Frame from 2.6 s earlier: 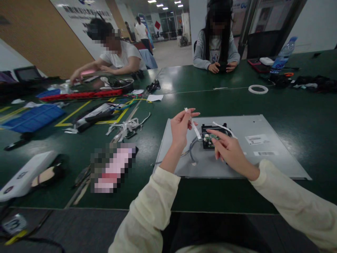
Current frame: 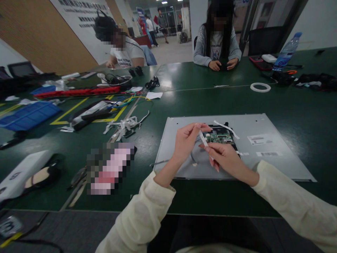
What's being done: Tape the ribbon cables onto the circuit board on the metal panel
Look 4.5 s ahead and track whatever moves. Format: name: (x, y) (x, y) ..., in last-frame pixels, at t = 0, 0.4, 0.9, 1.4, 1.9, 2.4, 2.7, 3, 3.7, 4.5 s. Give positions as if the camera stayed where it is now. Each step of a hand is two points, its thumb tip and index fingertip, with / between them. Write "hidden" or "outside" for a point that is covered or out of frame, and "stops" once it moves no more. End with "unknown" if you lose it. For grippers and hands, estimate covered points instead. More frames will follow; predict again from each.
left hand: (202, 124)/(208, 127) (194, 119)/(197, 112) (198, 121)/(204, 124) (193, 120)/(190, 109) (198, 121)/(203, 123) (191, 117)/(193, 112) (202, 125)/(201, 127) (200, 125)/(199, 128) (198, 133)/(198, 131) (197, 133)/(198, 130)
right hand: (206, 150)/(199, 150) (207, 150)/(199, 149) (205, 153)/(200, 157) (205, 153)/(198, 156) (204, 152)/(198, 143) (206, 154)/(204, 133) (206, 155)/(200, 136) (205, 157)/(196, 149) (204, 164)/(194, 155) (202, 167)/(194, 153)

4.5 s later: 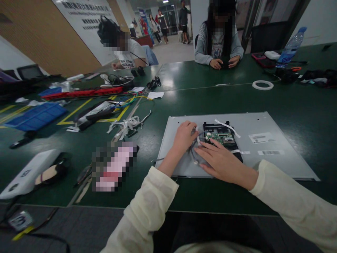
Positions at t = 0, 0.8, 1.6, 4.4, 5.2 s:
gray metal panel: (239, 145) (244, 147) (293, 135) (318, 131) (318, 131)
circuit board in black bracket with cables: (220, 136) (220, 136) (220, 136) hidden (287, 99)
white tape strip: (198, 138) (289, 104) stops
left hand: (197, 132)/(198, 129) (183, 124)/(184, 114) (194, 126)/(192, 119) (217, 138)/(220, 133) (215, 133)/(218, 127)
right hand: (202, 165)/(195, 152) (202, 168)/(192, 151) (241, 121)/(243, 111) unknown

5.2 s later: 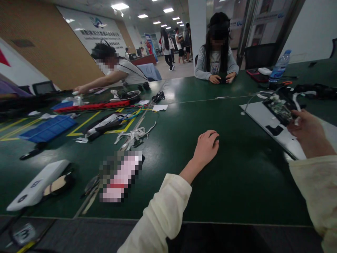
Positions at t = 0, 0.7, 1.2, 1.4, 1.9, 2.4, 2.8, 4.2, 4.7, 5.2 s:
circuit board in black bracket with cables: (281, 110) (224, 148) (224, 149) (223, 147) (220, 146) (217, 145) (217, 145) (219, 149) (220, 149) (217, 144)
white tape strip: (276, 119) (276, 119) (276, 119) (276, 119) (276, 119) (276, 119) (276, 119) (279, 118) (254, 127) (209, 142)
white tape strip: hidden (234, 163) (234, 163) (234, 163) (232, 157) (220, 140) (212, 153) (206, 148) (207, 149) (213, 156)
left hand: (218, 142)/(221, 137) (221, 142)/(219, 132) (220, 141)/(216, 138) (219, 140)/(215, 137) (216, 138)/(212, 136) (205, 127)/(213, 132) (220, 137)/(223, 136) (217, 140)/(220, 143) (217, 141)/(220, 143) (221, 145)/(224, 145)
right hand: (294, 113)/(298, 114) (227, 137)/(225, 133) (234, 137)/(232, 138) (230, 150)/(233, 155) (235, 158)/(236, 161) (226, 144)/(223, 143) (212, 156)/(218, 160) (285, 108)/(283, 110) (290, 96)/(288, 93) (218, 142)/(214, 134)

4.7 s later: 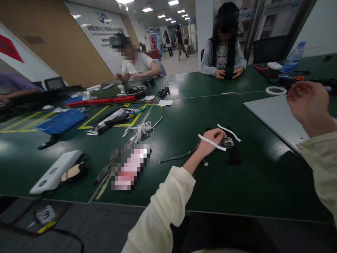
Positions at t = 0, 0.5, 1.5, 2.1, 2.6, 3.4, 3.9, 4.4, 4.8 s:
circuit board in black bracket with cables: (226, 142) (224, 134) stops
white tape strip: (260, 122) (216, 134) (226, 138) (222, 133) (217, 127) (209, 124) (226, 136) (229, 138) (235, 139)
white tape strip: (212, 143) (218, 150) (227, 163) (216, 151) (210, 145) (203, 139) (222, 154) (223, 159) (223, 160)
left hand: (223, 135)/(226, 138) (226, 139)/(230, 139) (240, 151)/(250, 133) (236, 133)/(239, 126) (221, 123)/(231, 118) (216, 120)/(216, 114) (241, 142)/(251, 142) (247, 154)/(249, 158) (251, 158)/(251, 162)
right hand: (302, 90)/(300, 87) (224, 135)/(220, 128) (227, 141)/(226, 121) (230, 145)/(224, 124) (231, 141)/(224, 123) (234, 132)/(228, 128) (244, 128)/(238, 123) (232, 136)/(223, 138) (233, 141)/(232, 141)

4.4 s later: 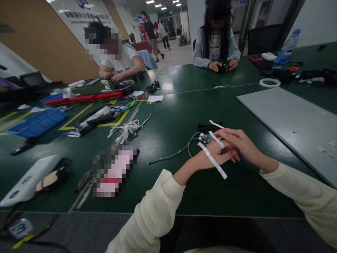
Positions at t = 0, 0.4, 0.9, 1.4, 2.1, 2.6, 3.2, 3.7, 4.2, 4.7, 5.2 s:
white tape strip: (217, 140) (223, 144) (228, 141) (232, 138) (219, 146) (232, 141) (217, 150) (216, 149) (219, 152) (221, 154) (224, 158)
white tape strip: (213, 160) (213, 162) (211, 158) (210, 159) (214, 162) (213, 160) (214, 162) (215, 162) (216, 164) (217, 166) (219, 169)
left hand: (238, 155)/(240, 159) (242, 159)/(243, 163) (239, 157)/(242, 158) (233, 159)/(238, 156) (231, 161)/(234, 160) (231, 157)/(236, 159) (229, 161)/(234, 158) (232, 160)/(237, 158) (231, 162)/(233, 163) (232, 161)/(233, 161) (233, 162)/(237, 160)
right hand: (222, 136)/(213, 138) (223, 143)/(221, 142) (232, 142)/(230, 145) (232, 133)/(224, 126) (217, 148)/(209, 136) (230, 134)/(224, 128) (215, 152)/(207, 138) (214, 150)/(206, 140) (215, 147)/(208, 147) (216, 147)/(212, 131) (216, 146)/(213, 136)

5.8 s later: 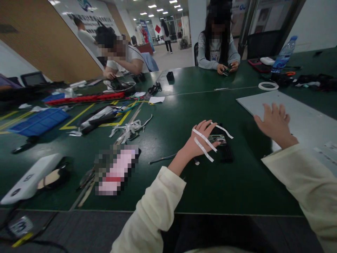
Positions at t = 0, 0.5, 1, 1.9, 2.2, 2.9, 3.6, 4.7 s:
gray metal panel: (299, 129) (301, 129) (296, 129) (277, 135) (262, 140) (238, 144) (231, 145) (220, 147)
circuit board in black bracket with cables: (216, 139) (215, 140) (216, 138) (209, 119) (209, 120) (214, 125) (220, 134) (223, 138)
white tape strip: (205, 139) (201, 139) (201, 138) (190, 129) (190, 128) (193, 131) (201, 137) (204, 139)
white tape strip: (204, 150) (199, 148) (199, 148) (188, 140) (188, 140) (191, 141) (198, 147) (202, 149)
left hand: (219, 144)/(217, 124) (217, 151)/(211, 125) (217, 149)/(214, 121) (210, 135)/(201, 107) (210, 136)/(202, 106) (210, 137)/(205, 110) (218, 148)/(214, 121) (221, 150)/(217, 123)
right hand: (257, 116)/(265, 105) (264, 118)/(271, 117) (261, 121)/(264, 116) (233, 135)/(231, 126) (222, 149)/(218, 137) (213, 175)/(201, 161) (241, 128)/(242, 117) (235, 130)/(234, 121)

